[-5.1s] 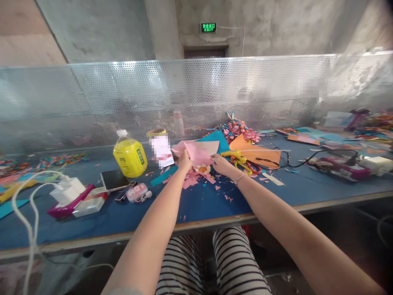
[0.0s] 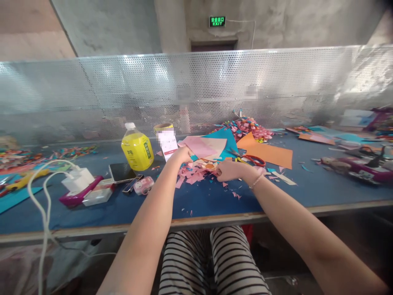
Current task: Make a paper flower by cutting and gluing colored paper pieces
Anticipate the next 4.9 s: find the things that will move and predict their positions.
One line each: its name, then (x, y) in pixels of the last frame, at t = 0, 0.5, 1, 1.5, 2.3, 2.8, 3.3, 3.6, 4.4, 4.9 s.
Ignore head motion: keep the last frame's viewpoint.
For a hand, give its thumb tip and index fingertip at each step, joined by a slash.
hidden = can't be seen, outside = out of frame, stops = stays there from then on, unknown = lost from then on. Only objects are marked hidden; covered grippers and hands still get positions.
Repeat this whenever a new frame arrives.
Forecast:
small pink paper strip: hidden (214, 159) (245, 113) (212, 159) (212, 153) (215, 151) (216, 148) (216, 149) (216, 151) (210, 150)
paper flower with orange center: (210, 167) (212, 162) (213, 156) (216, 175) stops
left hand: (191, 163)/(191, 158) (203, 165)/(207, 163) (206, 156)/(208, 157) (195, 166)/(193, 166) (215, 153)/(207, 153) (218, 158)/(215, 159) (219, 151)/(217, 154) (220, 151)/(217, 154) (217, 149)/(218, 151) (213, 144)/(208, 151)
right hand: (220, 180)/(226, 180) (224, 158)/(225, 160) (244, 135)/(246, 137) (229, 159)/(227, 159) (217, 152)/(214, 149) (217, 151)/(217, 155) stops

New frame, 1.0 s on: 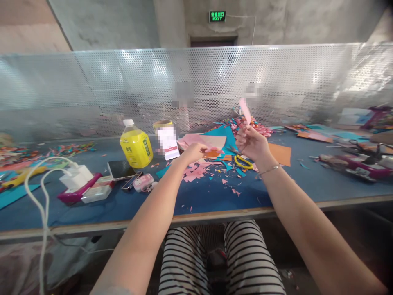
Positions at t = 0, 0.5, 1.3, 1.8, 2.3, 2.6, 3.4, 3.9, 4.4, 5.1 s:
small pink paper strip: (245, 111) (211, 156) (211, 150) (215, 148) (215, 145) (215, 147) (215, 148) (209, 147) (215, 145) (217, 147)
paper flower with orange center: (212, 153) (215, 172) stops
left hand: (206, 154)/(207, 154) (194, 163)/(192, 163) (214, 150)/(206, 150) (217, 155)/(214, 156) (219, 149)/(216, 151) (219, 149)/(217, 152) (217, 147)/(217, 149) (212, 141)/(207, 149) (219, 145)/(216, 152) (219, 148)/(216, 154)
right hand: (243, 132)/(245, 134) (228, 157)/(226, 157) (216, 150)/(214, 146) (216, 149)/(216, 152) (218, 147)/(216, 147) (218, 148)/(217, 147) (218, 147)/(218, 149) (218, 148)/(217, 149) (216, 146)/(218, 148) (220, 146)/(220, 150)

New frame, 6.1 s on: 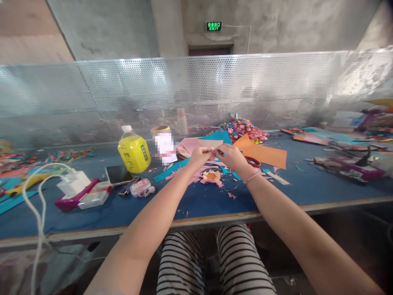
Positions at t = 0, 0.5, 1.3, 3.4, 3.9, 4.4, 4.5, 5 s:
small pink paper strip: (214, 152) (213, 150) (213, 152) (208, 151) stops
yellow hot glue gun: hidden (306, 139) (306, 139) hidden hidden (296, 126) (297, 116) (245, 130)

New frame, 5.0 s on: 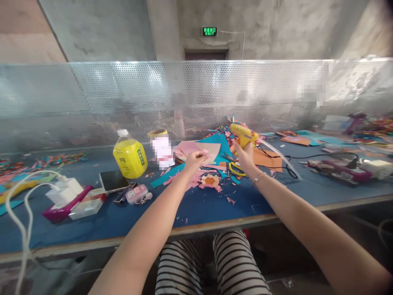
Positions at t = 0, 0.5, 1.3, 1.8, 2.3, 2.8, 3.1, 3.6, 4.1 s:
yellow hot glue gun: (244, 134) (232, 145) (228, 147) (228, 147) (228, 147) (230, 146) (231, 146) (228, 148) (227, 148)
left hand: (208, 156)/(209, 155) (211, 154)/(212, 157) (210, 155)/(211, 159) (209, 155)/(210, 160) (207, 153)/(203, 152) (206, 152)/(201, 148) stops
right hand: (237, 142)/(241, 141) (226, 153)/(231, 150) (228, 157)/(230, 153) (229, 157)/(230, 153) (230, 157)/(230, 153) (229, 155)/(232, 150) (229, 154)/(231, 149) (226, 155)/(228, 154) (228, 156)/(228, 154)

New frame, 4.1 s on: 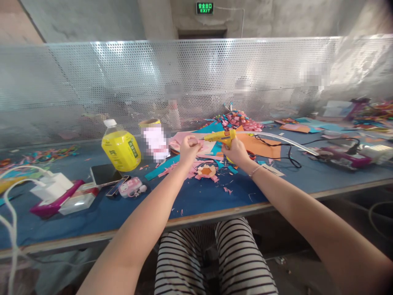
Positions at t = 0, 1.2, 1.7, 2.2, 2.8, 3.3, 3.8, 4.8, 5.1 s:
small pink paper strip: (200, 143) (198, 142) (197, 140) (196, 140) (198, 139) (202, 140) (214, 141) (212, 146) (209, 147)
paper flower with orange center: (206, 170) (206, 170) (206, 170) (206, 170) (206, 170) (206, 170) (206, 170) (200, 152) (200, 151)
yellow hot glue gun: (223, 137) (223, 137) (268, 132) (287, 145) (284, 144) stops
left hand: (201, 144)/(195, 138) (199, 143)/(193, 138) (199, 141)/(193, 138) (198, 141)/(193, 138) (199, 139)/(193, 138) (201, 141)/(196, 138) (206, 160)/(205, 155) (201, 145)/(199, 145) (200, 143)/(200, 144)
right hand: (224, 145)/(224, 144) (225, 146)/(226, 141) (261, 137)/(271, 133) (262, 135)/(263, 134) (199, 142)/(202, 141) (203, 141)/(204, 142) (214, 138)/(218, 140) (213, 145)/(216, 143) (210, 151)/(210, 149)

